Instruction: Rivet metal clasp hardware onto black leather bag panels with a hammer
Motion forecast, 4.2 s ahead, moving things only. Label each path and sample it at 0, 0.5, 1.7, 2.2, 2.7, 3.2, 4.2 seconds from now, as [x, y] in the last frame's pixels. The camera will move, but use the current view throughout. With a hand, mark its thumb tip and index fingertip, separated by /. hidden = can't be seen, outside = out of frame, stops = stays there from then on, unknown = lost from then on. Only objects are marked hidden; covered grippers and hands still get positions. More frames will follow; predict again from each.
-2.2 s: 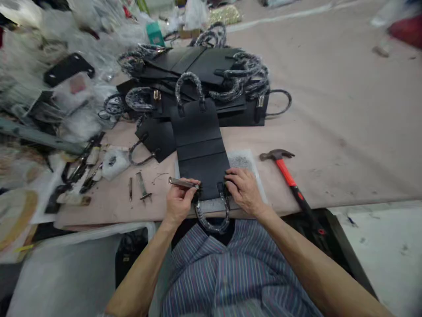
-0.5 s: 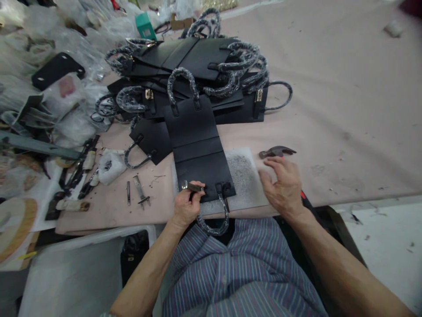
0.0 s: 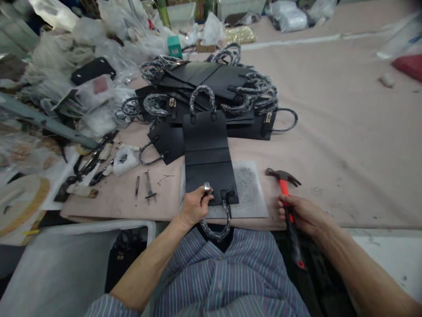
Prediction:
claw hammer with red and black handle: [288, 207] [247, 205] [281, 201] [281, 201] [281, 201] [281, 201] [281, 197]
flat steel pronged punch: [207, 188] [209, 192] [201, 206] [192, 194] [193, 194] [195, 194] [208, 187]
right hand: [277, 195]/[282, 199] [249, 205]/[261, 215] [229, 196]/[223, 188] [230, 195]/[224, 187] [229, 195]/[225, 187] [229, 195]/[225, 187] [269, 199]/[271, 191]

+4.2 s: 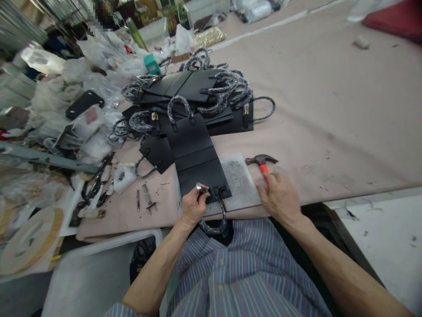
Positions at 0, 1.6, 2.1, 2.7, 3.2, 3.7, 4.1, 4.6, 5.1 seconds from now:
flat steel pronged punch: [202, 188] hidden [190, 178] [168, 175] [167, 181] stops
thin steel hole punch: [138, 199] [138, 199] [138, 199] [138, 199] [148, 185] [141, 197] [159, 187] [196, 187] [198, 188]

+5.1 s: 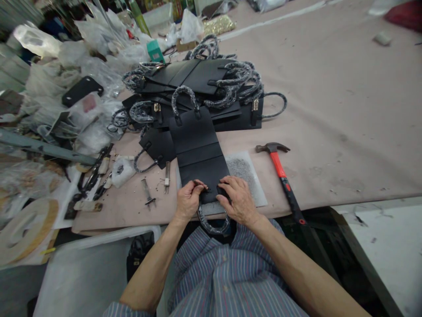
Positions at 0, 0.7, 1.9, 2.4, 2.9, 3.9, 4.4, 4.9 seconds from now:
claw hammer with red and black handle: [282, 176] [281, 174] [272, 176] [276, 177] stops
black leather bag panel with handles: [200, 153] [200, 153] [200, 153] [200, 153] [200, 153] [188, 188] outside hidden
thin steel hole punch: [200, 185] [206, 187] [208, 188] [211, 187] [151, 174] hidden hidden hidden
left hand: [201, 185]/[204, 187] [206, 191]/[209, 191] [207, 192]/[211, 192] [211, 195]/[214, 192] [153, 176]/[152, 179] [123, 185]/[124, 185] unknown
right hand: [218, 196]/[217, 187] [281, 182]/[286, 179] [261, 196]/[274, 205] [232, 196]/[229, 181] [217, 206]/[212, 189] unknown

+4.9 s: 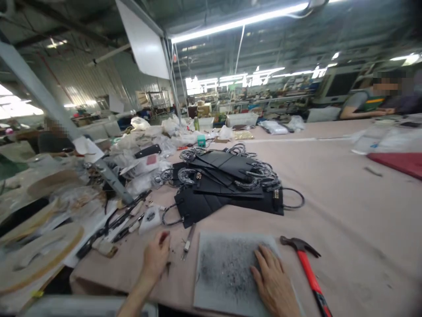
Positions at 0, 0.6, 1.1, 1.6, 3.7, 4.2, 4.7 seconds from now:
black leather bag panel with gold clasp: [223, 162] [223, 162] [224, 162] [230, 182] [224, 220] stops
left hand: [166, 238]/[167, 237] [247, 186]/[242, 171] [249, 176]/[247, 171] [229, 208]/[239, 202] unknown

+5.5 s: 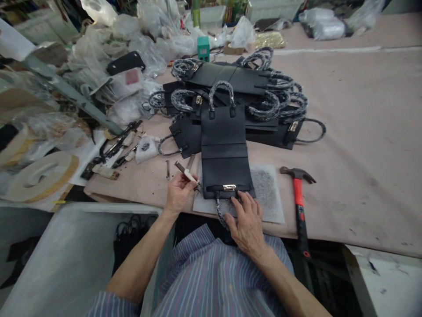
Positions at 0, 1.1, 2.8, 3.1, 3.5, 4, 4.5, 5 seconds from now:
claw hammer with red and black handle: [299, 204] [299, 204] [300, 206] [301, 205] [289, 193] [279, 198] [308, 202] [304, 207]
steel punch with crossbar guide: [187, 173] [198, 183] [210, 184] [208, 184] [209, 185] [210, 185] [211, 185] [206, 184]
left hand: [196, 181]/[193, 177] [208, 187]/[208, 185] [212, 188]/[215, 187] [211, 189]/[213, 188] [210, 189]/[214, 187] [210, 190]/[215, 186] [211, 189]/[214, 186] [210, 186]/[211, 184]
right hand: [228, 213]/[232, 200] [230, 212]/[232, 198] [295, 203]/[302, 201] [290, 195]/[294, 196] [282, 196]/[290, 210] [266, 206]/[274, 217] [304, 196]/[303, 206] [250, 195]/[244, 183]

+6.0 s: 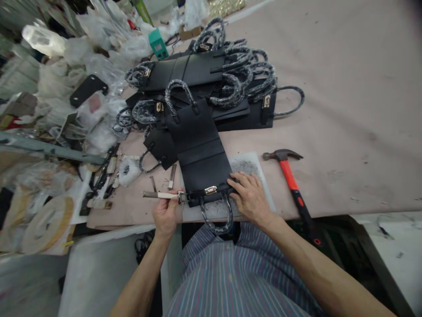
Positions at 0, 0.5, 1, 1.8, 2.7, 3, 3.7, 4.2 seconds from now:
claw hammer with red and black handle: [293, 188] [293, 188] [293, 188] [293, 188] [293, 188] [293, 188] [291, 187] [308, 176]
steel punch with crossbar guide: [164, 195] [209, 186] [213, 186] [214, 187] [219, 191] [219, 188] [222, 185] [226, 182]
left hand: [178, 195]/[178, 192] [221, 187]/[221, 185] [223, 188]/[223, 184] [224, 188]/[226, 184] [226, 187]/[229, 186] [227, 186]/[230, 184] [228, 188]/[231, 186] [226, 189]/[230, 188]
right hand: [233, 193]/[227, 181] [235, 194]/[233, 180] [234, 194]/[233, 179] [235, 194]/[233, 179] [235, 193]/[234, 179] [236, 193]/[234, 178] [281, 190]/[286, 182] [302, 187]/[298, 199]

